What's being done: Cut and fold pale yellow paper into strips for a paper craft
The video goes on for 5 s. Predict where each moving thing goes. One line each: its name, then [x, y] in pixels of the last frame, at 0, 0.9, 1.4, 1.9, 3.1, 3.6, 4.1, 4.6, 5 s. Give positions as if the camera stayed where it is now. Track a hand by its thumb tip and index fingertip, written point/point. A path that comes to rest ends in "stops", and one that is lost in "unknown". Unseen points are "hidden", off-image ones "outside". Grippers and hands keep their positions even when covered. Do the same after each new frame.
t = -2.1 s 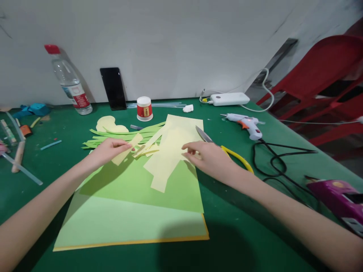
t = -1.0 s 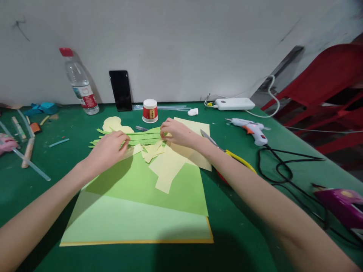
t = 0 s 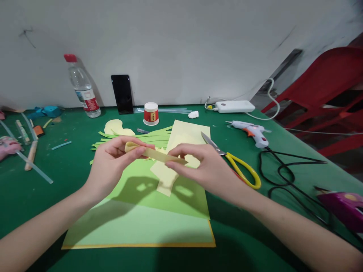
folded pale yellow paper strip: [155, 154] [172, 169] [171, 169] [170, 168] [171, 172] [171, 172] [171, 173] [171, 173] [169, 175]
left hand: [144, 148]/[142, 148] [154, 177]/[160, 182] [155, 175]/[157, 182] [156, 175]/[159, 182] [154, 178]/[159, 186] [155, 180]/[159, 189] [155, 179]/[161, 189] [157, 177]/[161, 187] [158, 180]/[161, 187]
right hand: [167, 162]/[167, 165] [184, 164]/[186, 180] [185, 164]/[185, 184] [187, 162]/[186, 184] [184, 167]/[191, 182] [182, 166]/[192, 183] [181, 171]/[181, 179] [180, 169]/[186, 181] [178, 170]/[183, 182]

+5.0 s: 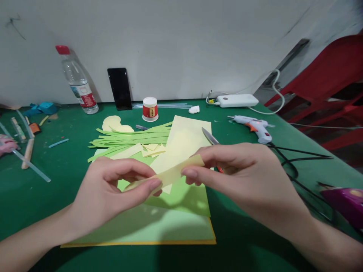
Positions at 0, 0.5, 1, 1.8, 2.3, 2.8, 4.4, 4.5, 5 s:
folded pale yellow paper strip: [167, 176] [169, 209] [168, 213] [168, 208] [168, 210] [167, 212] [173, 157] [173, 162] [176, 204]
left hand: [156, 180]/[160, 188] [173, 204]/[170, 216] [170, 207]/[164, 218] [174, 205]/[171, 213] [174, 205]/[171, 213] [173, 206]/[169, 216] [130, 160]/[137, 169] [133, 164]/[133, 179] [165, 201]/[145, 220]
right hand: [178, 169]/[183, 183] [167, 186]/[178, 201] [166, 195]/[179, 204] [167, 189]/[175, 200] [166, 191]/[177, 200] [168, 189]/[179, 201] [206, 159]/[213, 172] [207, 162]/[217, 173] [175, 212]/[175, 220]

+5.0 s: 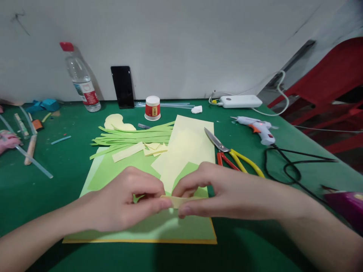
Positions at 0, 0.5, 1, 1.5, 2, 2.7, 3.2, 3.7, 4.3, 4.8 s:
folded pale yellow paper strip: [179, 202] [197, 220] [197, 219] [195, 211] [195, 209] [190, 196] [175, 186] [169, 184] [169, 174] [168, 184]
left hand: [168, 199]/[148, 218] [163, 193]/[142, 211] [160, 181]/[153, 198] [163, 186]/[157, 204] [163, 188]/[159, 205] [154, 172]/[161, 182] [161, 182]/[169, 185] [164, 179]/[171, 185] [173, 189]/[175, 176] [165, 190]/[172, 192]
right hand: [178, 211]/[178, 218] [169, 218]/[182, 252] [169, 222]/[179, 255] [172, 213]/[175, 240] [169, 209]/[176, 235] [167, 187]/[170, 219] [163, 191]/[161, 184] [176, 179]/[172, 186] [178, 169]/[180, 181] [177, 176]/[177, 189]

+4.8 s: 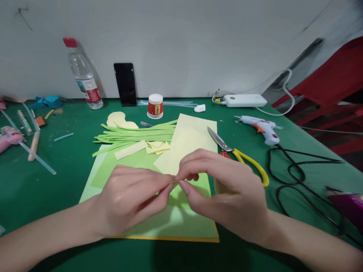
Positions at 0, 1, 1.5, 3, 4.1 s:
folded pale yellow paper strip: [174, 182] [170, 181] [180, 164] [147, 144] [152, 144]
scissors with red and yellow handles: [229, 152] [229, 152] [229, 152] [224, 172] [207, 189]
left hand: [171, 188]/[178, 190] [177, 190]/[196, 189] [170, 163]/[170, 176] [150, 143]/[155, 159] [151, 145]/[157, 164]
right hand: [183, 174]/[183, 186] [179, 151]/[179, 155] [190, 135]/[187, 138] [239, 195]/[176, 188] [215, 203]/[175, 202]

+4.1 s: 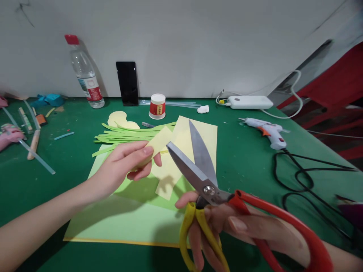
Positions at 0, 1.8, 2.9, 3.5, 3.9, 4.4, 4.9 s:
folded pale yellow paper strip: [154, 147] [148, 139] [131, 149] stops
scissors with red and yellow handles: [213, 198] [237, 151] [230, 157] [242, 154] [254, 160] stops
stack of green and yellow paper sheets: [143, 195] [143, 195] [143, 195] [143, 195] [143, 195] [143, 195] [160, 201]
left hand: [153, 148]/[158, 169] [150, 140]/[153, 156] [158, 165]/[162, 166] [169, 183]/[176, 172] [170, 183]/[178, 174] [177, 246]/[182, 213] [149, 231]/[178, 236]
right hand: [221, 214]/[177, 209] [220, 152]/[224, 157] [226, 161]/[232, 155] [238, 156]/[240, 155] [207, 171]/[204, 157] unknown

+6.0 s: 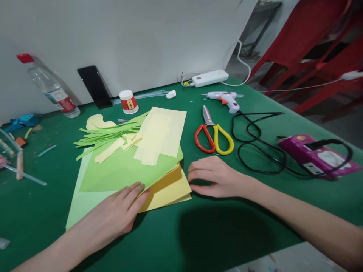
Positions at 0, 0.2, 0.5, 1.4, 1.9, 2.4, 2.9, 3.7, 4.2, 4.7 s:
large pale yellow paper sheet: [170, 199] [170, 199] [170, 199] [152, 175] [159, 191] [161, 189] [159, 189] [164, 196] [175, 151] [188, 98]
stack of green and yellow paper sheets: [128, 178] [127, 176] [127, 176] [125, 170] [125, 168] [125, 169] [124, 166] [126, 175] [124, 184] [124, 184]
left hand: [129, 207]/[148, 194] [128, 208]/[148, 193] [134, 209]/[148, 193] [130, 189]/[136, 189] [127, 193]/[145, 179] [138, 210]/[149, 187] [126, 191]/[146, 177] [129, 202]/[150, 202] [139, 208]/[157, 218] [94, 158]/[121, 150]
right hand: [190, 185]/[191, 184] [192, 193]/[195, 187] [186, 181]/[182, 178] [178, 177]/[171, 188] [179, 182]/[185, 199] [175, 182]/[187, 191] [178, 186]/[188, 196] [165, 172]/[163, 182] unknown

